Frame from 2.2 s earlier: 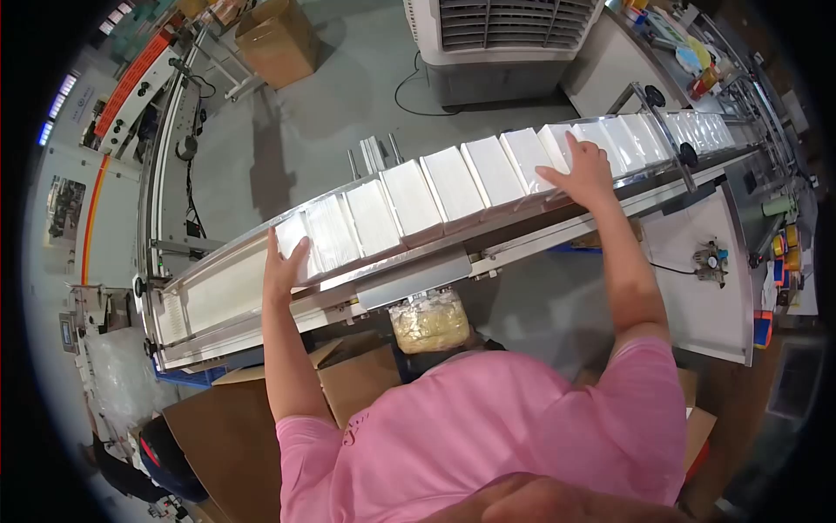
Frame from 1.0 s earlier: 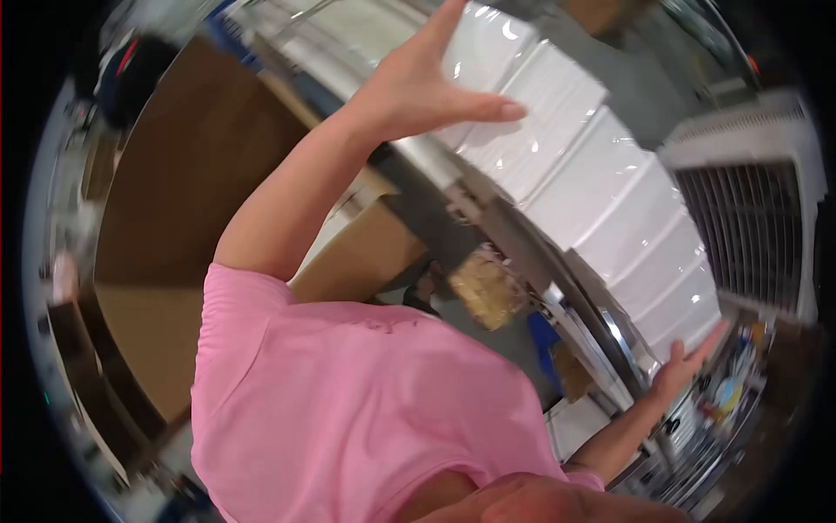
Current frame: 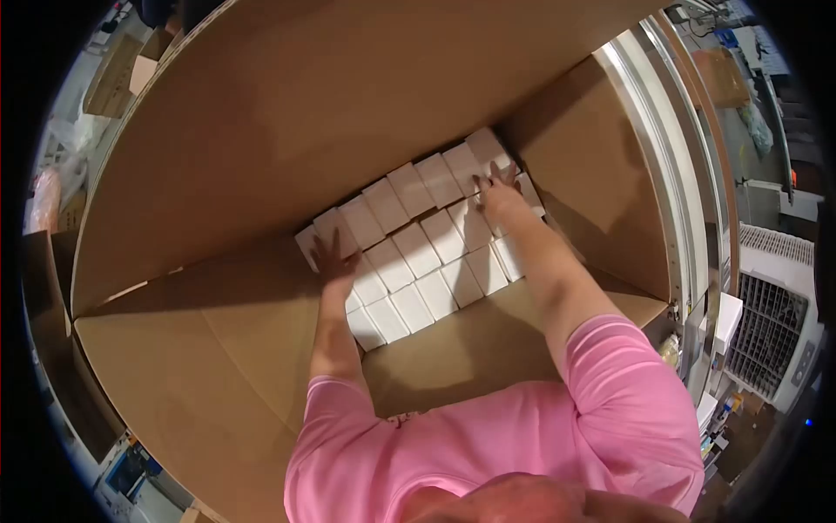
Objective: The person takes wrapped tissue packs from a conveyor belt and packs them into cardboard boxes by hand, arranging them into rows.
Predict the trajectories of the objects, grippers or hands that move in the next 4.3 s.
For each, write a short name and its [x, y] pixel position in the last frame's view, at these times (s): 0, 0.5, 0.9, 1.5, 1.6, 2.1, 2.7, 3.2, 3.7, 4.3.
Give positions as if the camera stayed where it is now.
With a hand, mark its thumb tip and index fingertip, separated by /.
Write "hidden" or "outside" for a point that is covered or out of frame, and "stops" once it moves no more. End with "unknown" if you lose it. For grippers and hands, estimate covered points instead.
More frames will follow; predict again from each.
white wrapped tissue pack: [725, 320] [725, 320] [725, 320] [724, 320] [726, 320] [619, 291] [359, 338] [352, 336] stops
left hand: [362, 254]/[332, 228] [387, 263]/[365, 235] [399, 272]/[397, 247] [647, 364]/[649, 326] [639, 373]/[650, 337] [446, 445]/[428, 415] [385, 440]/[388, 427] [436, 443]/[425, 406] [599, 402]/[627, 373] [717, 385]/[722, 372]
right hand: [479, 207]/[477, 173] [501, 197]/[507, 170] [523, 216]/[521, 191] [720, 333]/[738, 324] [726, 335]/[737, 327] [644, 340]/[662, 267] [375, 379]/[367, 353] [462, 337]/[456, 302] [684, 441]/[687, 428] [678, 483]/[677, 480]

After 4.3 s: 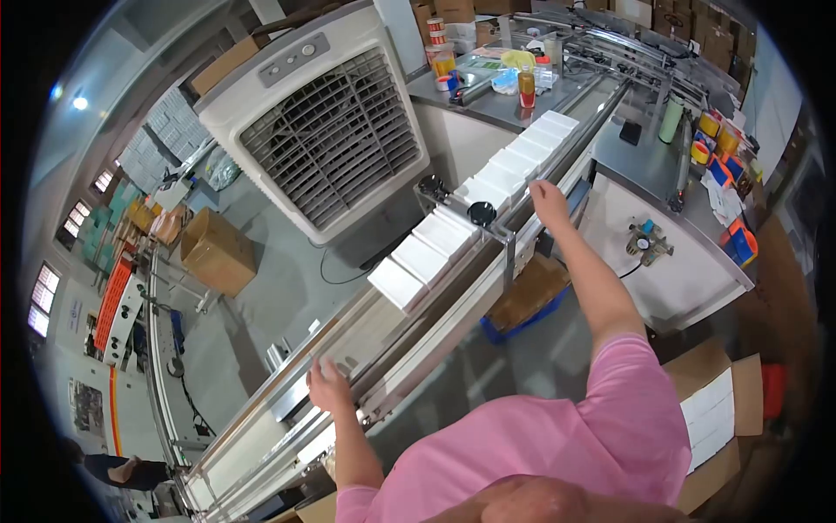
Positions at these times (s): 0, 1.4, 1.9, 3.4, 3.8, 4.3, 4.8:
row of seven white tissue packs: [464, 216] [324, 349] [313, 369] outside outside outside hidden
left hand: [327, 362]/[315, 362] [279, 395]/[261, 398] [269, 404]/[246, 402] outside outside outside outside
right hand: [532, 185]/[532, 183] [406, 256]/[405, 230] [351, 331]/[348, 286] [342, 514]/[337, 513] outside outside [381, 474]/[371, 464]

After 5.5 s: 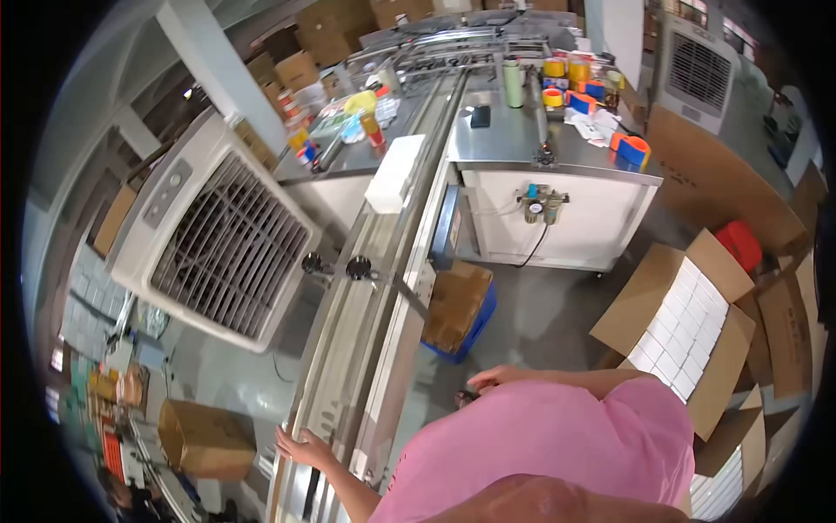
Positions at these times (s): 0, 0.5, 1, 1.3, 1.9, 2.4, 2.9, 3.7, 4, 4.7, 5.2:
row of four white tissue packs: [395, 171] [395, 171] [395, 171] [401, 184] [379, 229] [307, 449] [298, 448] outside outside outside outside
left hand: [302, 434]/[279, 426] [348, 355]/[340, 351] [330, 361]/[325, 359] [329, 369]/[323, 368] [320, 371]/[311, 373] [290, 481]/[271, 493] [290, 481]/[274, 488] unknown
right hand: [480, 393]/[468, 385] [451, 304]/[448, 292] [413, 146]/[416, 143] [400, 142]/[408, 135] [371, 191]/[376, 195] [318, 348]/[310, 336] [305, 432]/[296, 410] outside outside outside outside

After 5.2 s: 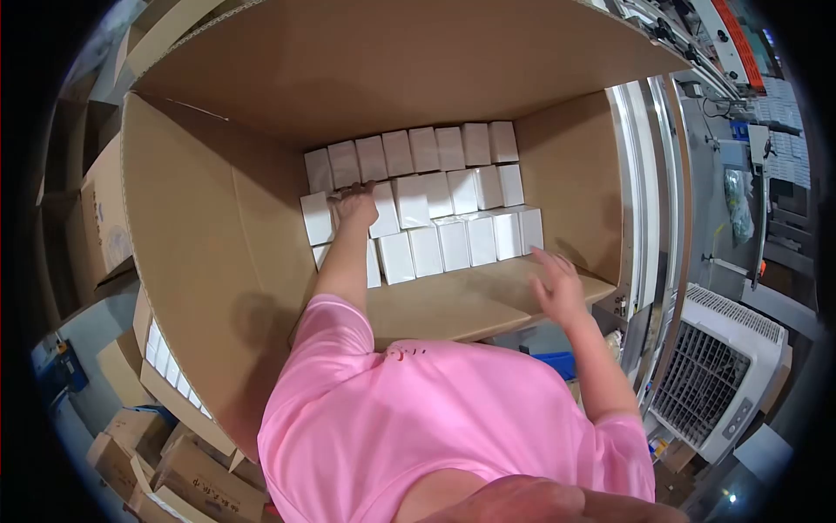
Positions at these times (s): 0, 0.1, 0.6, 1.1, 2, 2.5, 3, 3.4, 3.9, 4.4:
left hand: [364, 208]/[368, 185] [364, 205]/[365, 187] [426, 194]/[416, 174] [414, 183]/[402, 176] [603, 285]/[592, 258] [584, 299]/[572, 281] [589, 313]/[591, 287] [480, 360]/[488, 323] [473, 339]/[463, 331] [466, 326]/[459, 319]
right hand: [533, 276]/[536, 248] [564, 283]/[570, 262] [577, 280]/[572, 274] [582, 282]/[575, 279] [675, 334]/[679, 321] [675, 347]/[682, 345] [669, 345]/[676, 342] [640, 374]/[648, 367] [629, 378]/[647, 371] [629, 380]/[654, 375]

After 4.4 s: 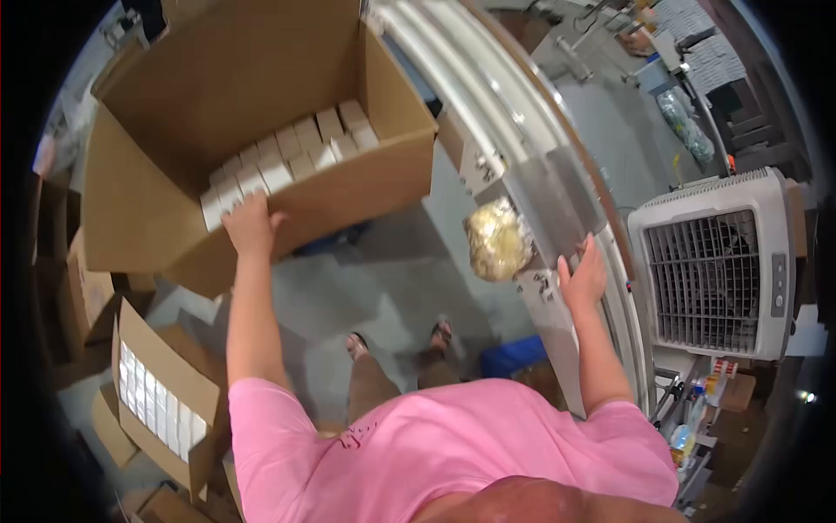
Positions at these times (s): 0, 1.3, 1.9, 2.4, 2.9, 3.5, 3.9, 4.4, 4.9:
white wrapped tissue pack: [540, 176] [540, 176] hidden hidden [540, 185] [541, 179] [512, 207] [419, 253] [382, 269]
left hand: [280, 215]/[260, 198] [346, 256]/[336, 240] [378, 246]/[379, 232] [428, 216]/[419, 204] [440, 202]/[432, 192] [438, 204]/[430, 193] [428, 206]/[431, 194] [414, 253]/[409, 241] [347, 261]/[352, 254]
right hand: [563, 256]/[592, 230] [450, 294]/[456, 289] [491, 228]/[493, 220] [528, 218]/[538, 216] [530, 177]/[544, 179] [533, 174]/[544, 180] [509, 202]/[506, 206] [427, 252]/[418, 259] [380, 269]/[376, 273]

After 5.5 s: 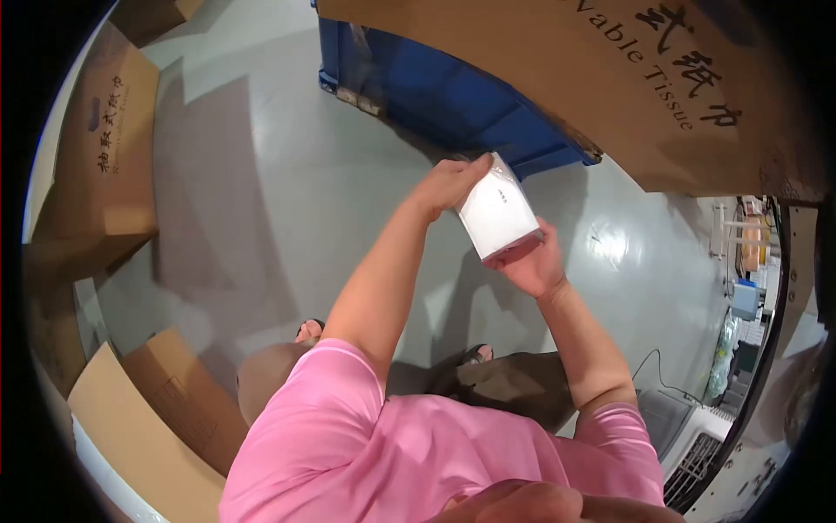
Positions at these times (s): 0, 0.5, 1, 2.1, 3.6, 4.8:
white wrapped tissue pack: [498, 212] [447, 301] hidden hidden outside hidden
long row of white tissue packs: hidden hidden hidden [800, 371] [800, 371] [754, 382]
left hand: [493, 160]/[488, 181] [421, 281]/[380, 285] unknown
right hand: [537, 214]/[499, 206] [449, 337]/[474, 291] unknown

